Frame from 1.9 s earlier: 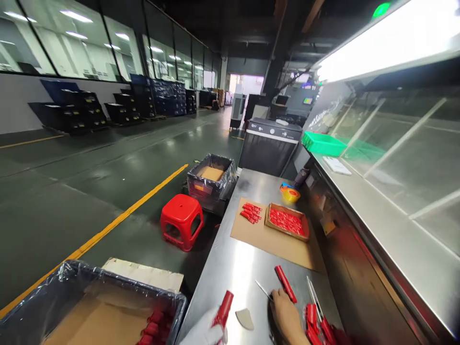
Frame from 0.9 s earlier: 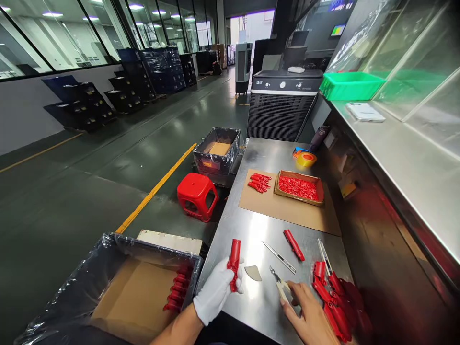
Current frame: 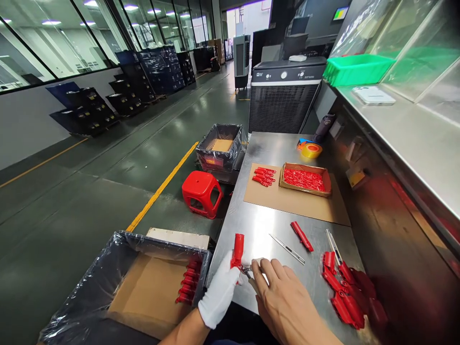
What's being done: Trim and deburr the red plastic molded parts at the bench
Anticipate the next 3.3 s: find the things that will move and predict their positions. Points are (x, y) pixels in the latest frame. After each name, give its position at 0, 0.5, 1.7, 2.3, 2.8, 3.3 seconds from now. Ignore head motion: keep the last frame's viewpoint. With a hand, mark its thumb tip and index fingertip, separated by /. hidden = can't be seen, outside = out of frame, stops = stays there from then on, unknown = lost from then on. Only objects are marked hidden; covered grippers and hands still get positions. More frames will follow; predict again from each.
right hand: (267, 286)/(251, 263) (265, 284)/(256, 274) (266, 281)/(256, 275) (261, 285)/(258, 273) (265, 277)/(258, 272) (264, 278)/(258, 269)

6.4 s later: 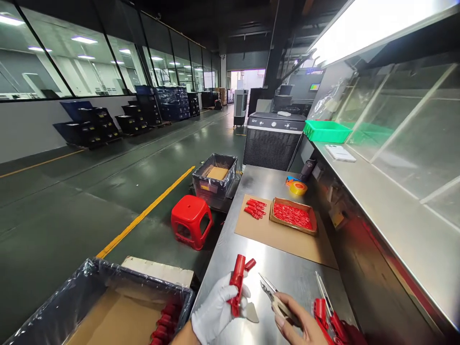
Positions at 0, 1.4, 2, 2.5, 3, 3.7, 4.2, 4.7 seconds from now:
red plastic molded part: (236, 284) (238, 283) (235, 283) (236, 282) (234, 281) (233, 283) (253, 248) (264, 239)
side cutters with pale handles: hidden (285, 290) (280, 294) (282, 290) (282, 292) (288, 280) hidden hidden
left hand: (240, 287)/(246, 277) (240, 299)/(244, 278) (238, 300)/(244, 289) (240, 298)/(245, 294) (238, 298)/(246, 290) (236, 286)/(240, 273) (255, 241)/(257, 242) (262, 237)/(267, 236)

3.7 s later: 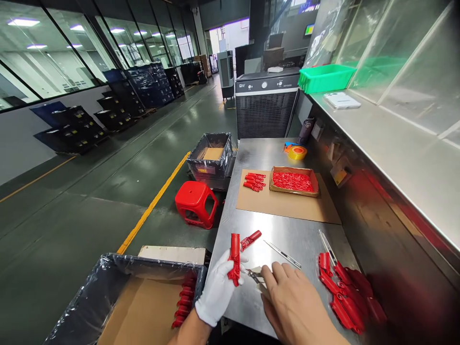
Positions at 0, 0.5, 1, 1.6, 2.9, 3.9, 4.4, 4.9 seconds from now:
red plastic molded part: (234, 259) (253, 222) (263, 212) (238, 260) (237, 285) (237, 289) (233, 285) (234, 284)
side cutters with pale handles: (257, 279) hidden hidden (293, 310) stops
thin metal deburring knife: (283, 254) (283, 254) (283, 254) (271, 247) (252, 275) (255, 288) (251, 296) (257, 293)
left hand: (237, 261)/(242, 248) (255, 215)/(257, 216) (262, 210)/(267, 208) (230, 243)/(248, 255) (248, 299)/(241, 295) (251, 300)/(240, 298) (248, 293)/(240, 294) (253, 291)/(239, 292)

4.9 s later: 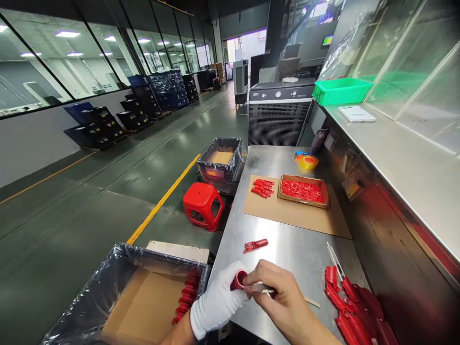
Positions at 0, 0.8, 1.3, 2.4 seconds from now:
thin metal deburring knife: (262, 288) (259, 274) (258, 275) (259, 285)
left hand: (257, 289)/(243, 289) (249, 287)/(251, 279) (249, 284)/(250, 276) (252, 276)/(246, 282)
right hand: (250, 288)/(246, 294) (262, 271)/(264, 281) (261, 272)/(265, 286) (249, 280)/(245, 286)

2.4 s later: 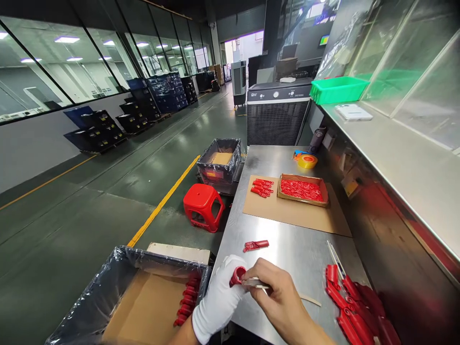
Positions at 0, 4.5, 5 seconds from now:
red plastic molded part: (256, 245) hidden (251, 267)
red plastic molded part: (237, 276) (257, 200) (257, 200)
thin metal deburring knife: (256, 284) hidden (264, 264)

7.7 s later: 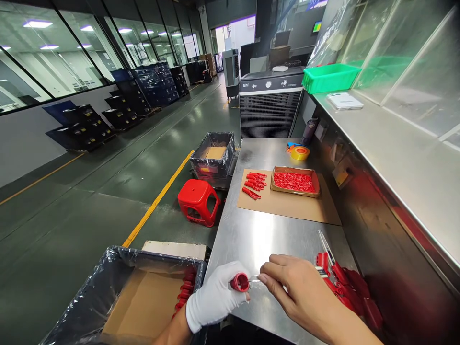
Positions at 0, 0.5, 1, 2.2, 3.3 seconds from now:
red plastic molded part: (240, 283) (237, 278) (237, 278) (234, 275) (235, 273)
thin metal deburring knife: (257, 278) (251, 290) (259, 282) (251, 272) (261, 280)
left hand: (248, 295)/(242, 291) (248, 284)/(241, 285) (253, 290)/(243, 287) (241, 280)/(238, 281) (248, 273)/(239, 279)
right hand: (260, 274)/(269, 289) (256, 280)/(263, 298) (245, 281)/(239, 286) (256, 271)/(257, 282) (246, 273)/(244, 283)

